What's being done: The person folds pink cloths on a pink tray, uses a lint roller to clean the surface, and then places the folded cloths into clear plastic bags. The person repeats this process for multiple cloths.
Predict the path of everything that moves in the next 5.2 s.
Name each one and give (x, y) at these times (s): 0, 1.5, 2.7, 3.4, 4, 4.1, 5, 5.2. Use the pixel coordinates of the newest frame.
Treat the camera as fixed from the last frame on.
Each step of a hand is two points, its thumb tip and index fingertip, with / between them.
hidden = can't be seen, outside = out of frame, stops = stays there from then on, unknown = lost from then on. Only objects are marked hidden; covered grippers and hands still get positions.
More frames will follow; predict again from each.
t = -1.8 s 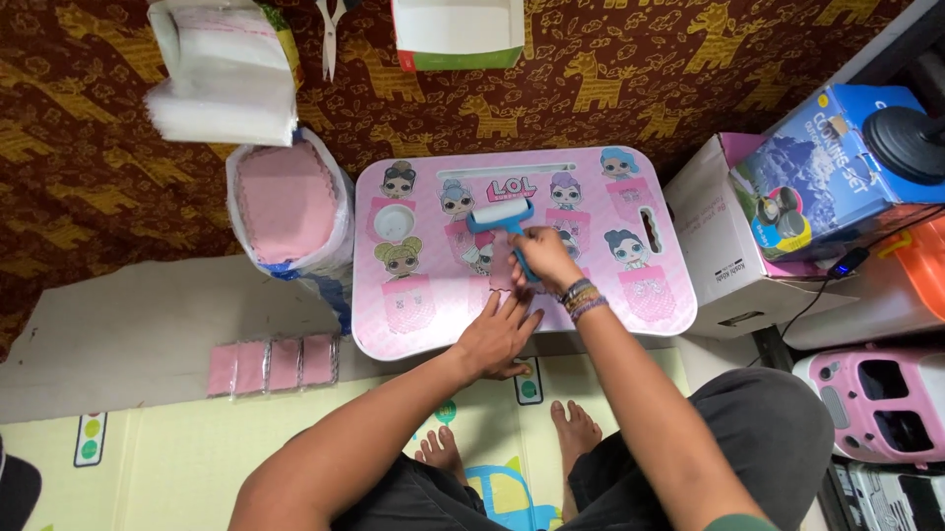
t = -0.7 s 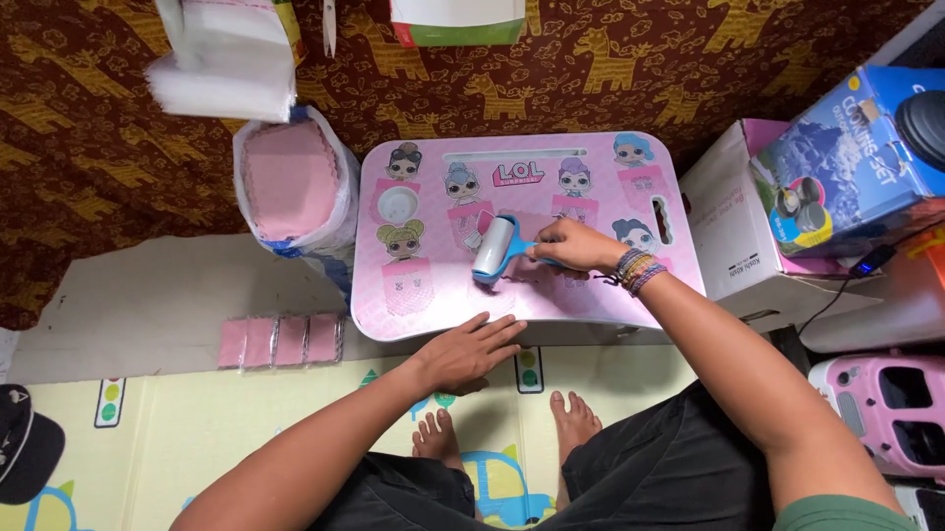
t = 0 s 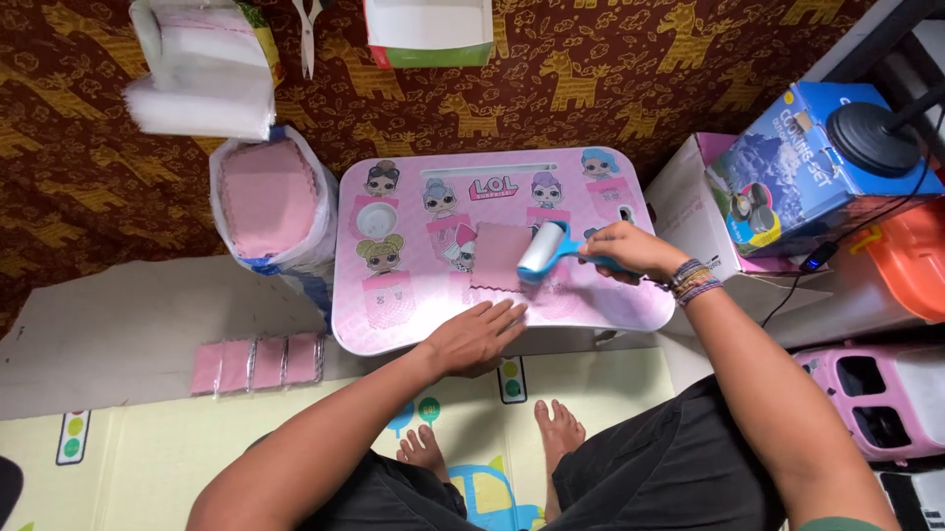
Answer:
blue lint roller: (557, 251) (507, 259) (578, 230) (521, 282) (526, 235) (526, 230) (525, 300) (528, 292)
left hand: (498, 362)/(523, 327) (492, 380)/(524, 348) (481, 333)/(489, 294) (497, 361)/(509, 308) (499, 357)/(509, 305) (497, 355)/(509, 306) (491, 395)/(516, 358) (490, 386)/(516, 350)
right hand: (587, 251)/(589, 264) (529, 257)/(537, 268) (595, 244)/(594, 264) (516, 301)/(513, 308) (520, 245)/(516, 250) (521, 240)/(518, 244) (521, 320)/(517, 326) (525, 309)/(520, 315)

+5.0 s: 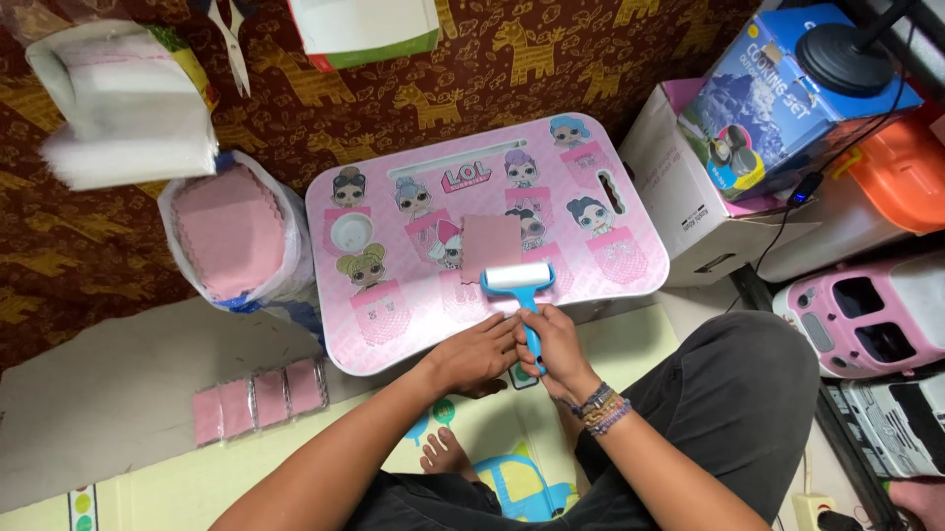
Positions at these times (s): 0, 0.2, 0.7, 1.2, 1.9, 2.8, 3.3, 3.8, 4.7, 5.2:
blue lint roller: (521, 289) (523, 280) (512, 230) (517, 199) (489, 232) (492, 287) (511, 265) (494, 211) outside (353, 43)
left hand: (504, 389)/(522, 347) (502, 380)/(521, 339) (498, 364)/(521, 310) (490, 371)/(520, 321) (482, 373)/(514, 322) (492, 382)/(509, 349) (497, 342)/(515, 299) (495, 349)/(512, 300) (497, 324)/(517, 306) (492, 330)/(518, 302)
right hand: (522, 310)/(519, 317) (523, 298)/(520, 305) (512, 243)/(510, 250) (521, 202)/(522, 208) (507, 224)/(505, 224) (511, 308)/(510, 300) (523, 281)/(524, 279) (496, 230)/(502, 225) (459, 33)/(438, 21) (352, 54)/(334, 84)

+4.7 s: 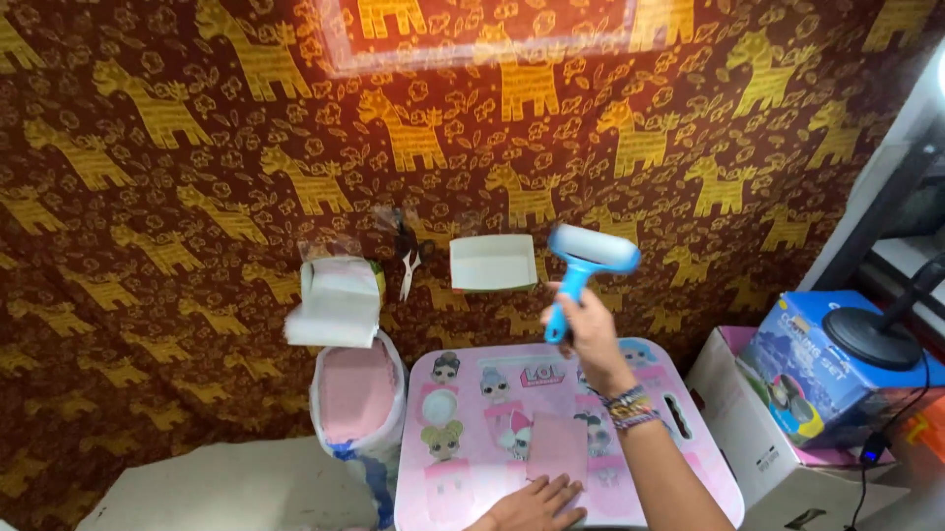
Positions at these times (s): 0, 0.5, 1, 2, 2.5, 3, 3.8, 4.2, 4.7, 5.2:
blue lint roller: (585, 261) (494, 287) (515, 306) stops
pink cloth with scalloped edges: (557, 448) (557, 448) (561, 450) (570, 474) (565, 463) (571, 459) (569, 481) (573, 473) stops
left hand: (564, 524)/(585, 510) outside/(586, 508) (567, 518)/(566, 513) (551, 521)/(555, 477) (549, 484)/(544, 441) (544, 465)/(530, 416) outside/(551, 495) (557, 490)/(538, 492) (559, 479)/(540, 482) (561, 476)/(539, 483)
right hand: (561, 294)/(548, 283) (494, 295)/(475, 306) (559, 423)/(557, 415) (588, 498)/(591, 494) (581, 469)/(578, 451) (591, 449)/(591, 422) (587, 505)/(574, 496) (593, 489)/(585, 460) (595, 473)/(592, 445) (595, 474)/(589, 452)

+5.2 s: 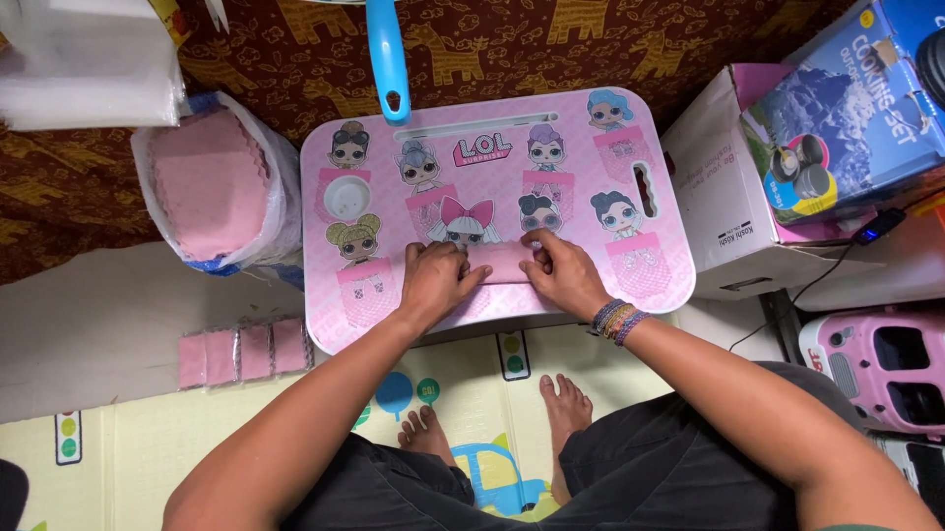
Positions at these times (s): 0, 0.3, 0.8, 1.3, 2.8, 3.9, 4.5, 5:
blue lint roller: (385, 41) (385, 41) (385, 41) (385, 41) (511, 229) (485, 192) (493, 241) (469, 232)
pink cloth with scalloped edges: (501, 263) (494, 263) (482, 254) (476, 247) (446, 260) stops
left hand: (487, 272)/(462, 280) (478, 271)/(450, 271) (473, 279)/(458, 250) (473, 310)/(473, 260) (496, 391)/(519, 323) (497, 354)/(506, 294) (495, 387)/(525, 341) (496, 372)/(521, 323)
right hand: (527, 267)/(523, 242) (524, 267)/(524, 255) (501, 237)/(501, 232) (483, 250)/(497, 214) (519, 258)/(517, 264) (492, 211)/(492, 214) (532, 241)/(536, 253) (503, 231)/(506, 243)

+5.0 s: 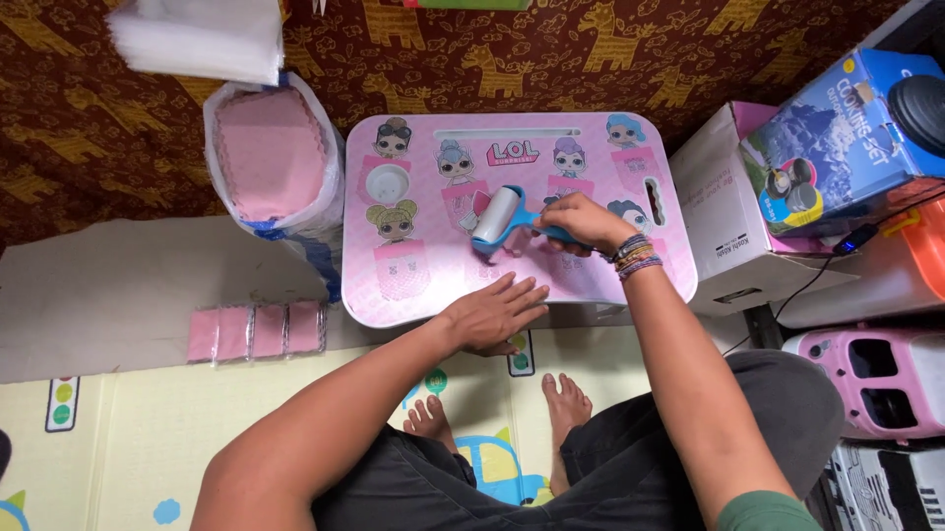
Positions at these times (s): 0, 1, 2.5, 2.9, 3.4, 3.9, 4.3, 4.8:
blue lint roller: (511, 218) (526, 233) (524, 263) (542, 238) (527, 212) (524, 199) (525, 200) outside
pink cloth with scalloped edges: (498, 229) (511, 233) (525, 219) (520, 241) (508, 235) stops
left hand: (519, 352)/(545, 309) (521, 320)/(515, 270) (524, 370)/(515, 342) (522, 347)/(532, 288) (518, 333)/(524, 273) (500, 341)/(524, 280) (488, 349)/(524, 282) (501, 320)/(525, 285)
right hand: (540, 222)/(540, 233) (523, 249)/(522, 260) (520, 282)/(515, 293) (545, 254)/(541, 270) (526, 226)/(523, 237) (520, 214)/(514, 236) (531, 198)/(523, 208) outside

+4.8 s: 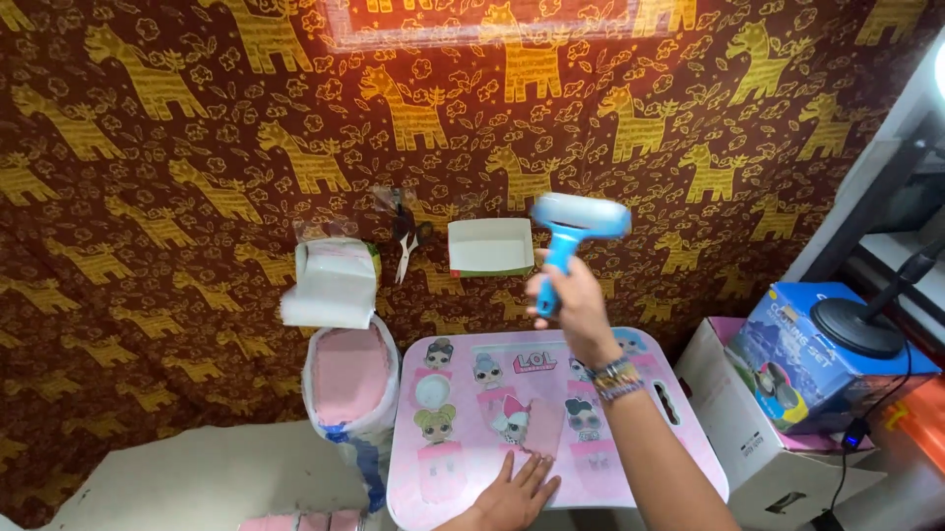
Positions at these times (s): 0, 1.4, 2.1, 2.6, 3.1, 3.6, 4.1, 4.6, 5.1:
blue lint roller: (570, 233) (502, 274) stops
pink cloth with scalloped edges: (542, 428) (542, 428) (542, 428) (542, 428) (542, 428) (542, 428) (542, 428) (544, 430) (550, 452)
clear plastic bag: hidden hidden (349, 307) (399, 345) (500, 427) (511, 436) (501, 437) (506, 447) (509, 450)
left hand: (540, 517)/(559, 479) (518, 460)/(511, 423) (335, 311)/(347, 295) (412, 344)/(410, 357) (507, 484)/(519, 457) (545, 488)/(557, 476) (541, 394)/(571, 511) (516, 407)/(505, 383) (490, 431)/(505, 411)
right hand: (549, 261)/(538, 248) (611, 447)/(617, 454) (607, 454)/(598, 453) (597, 451)/(578, 404) (612, 465)/(586, 420) (572, 449)/(559, 416) (557, 463)/(534, 486) (565, 401)/(560, 388) (566, 464)/(543, 425)

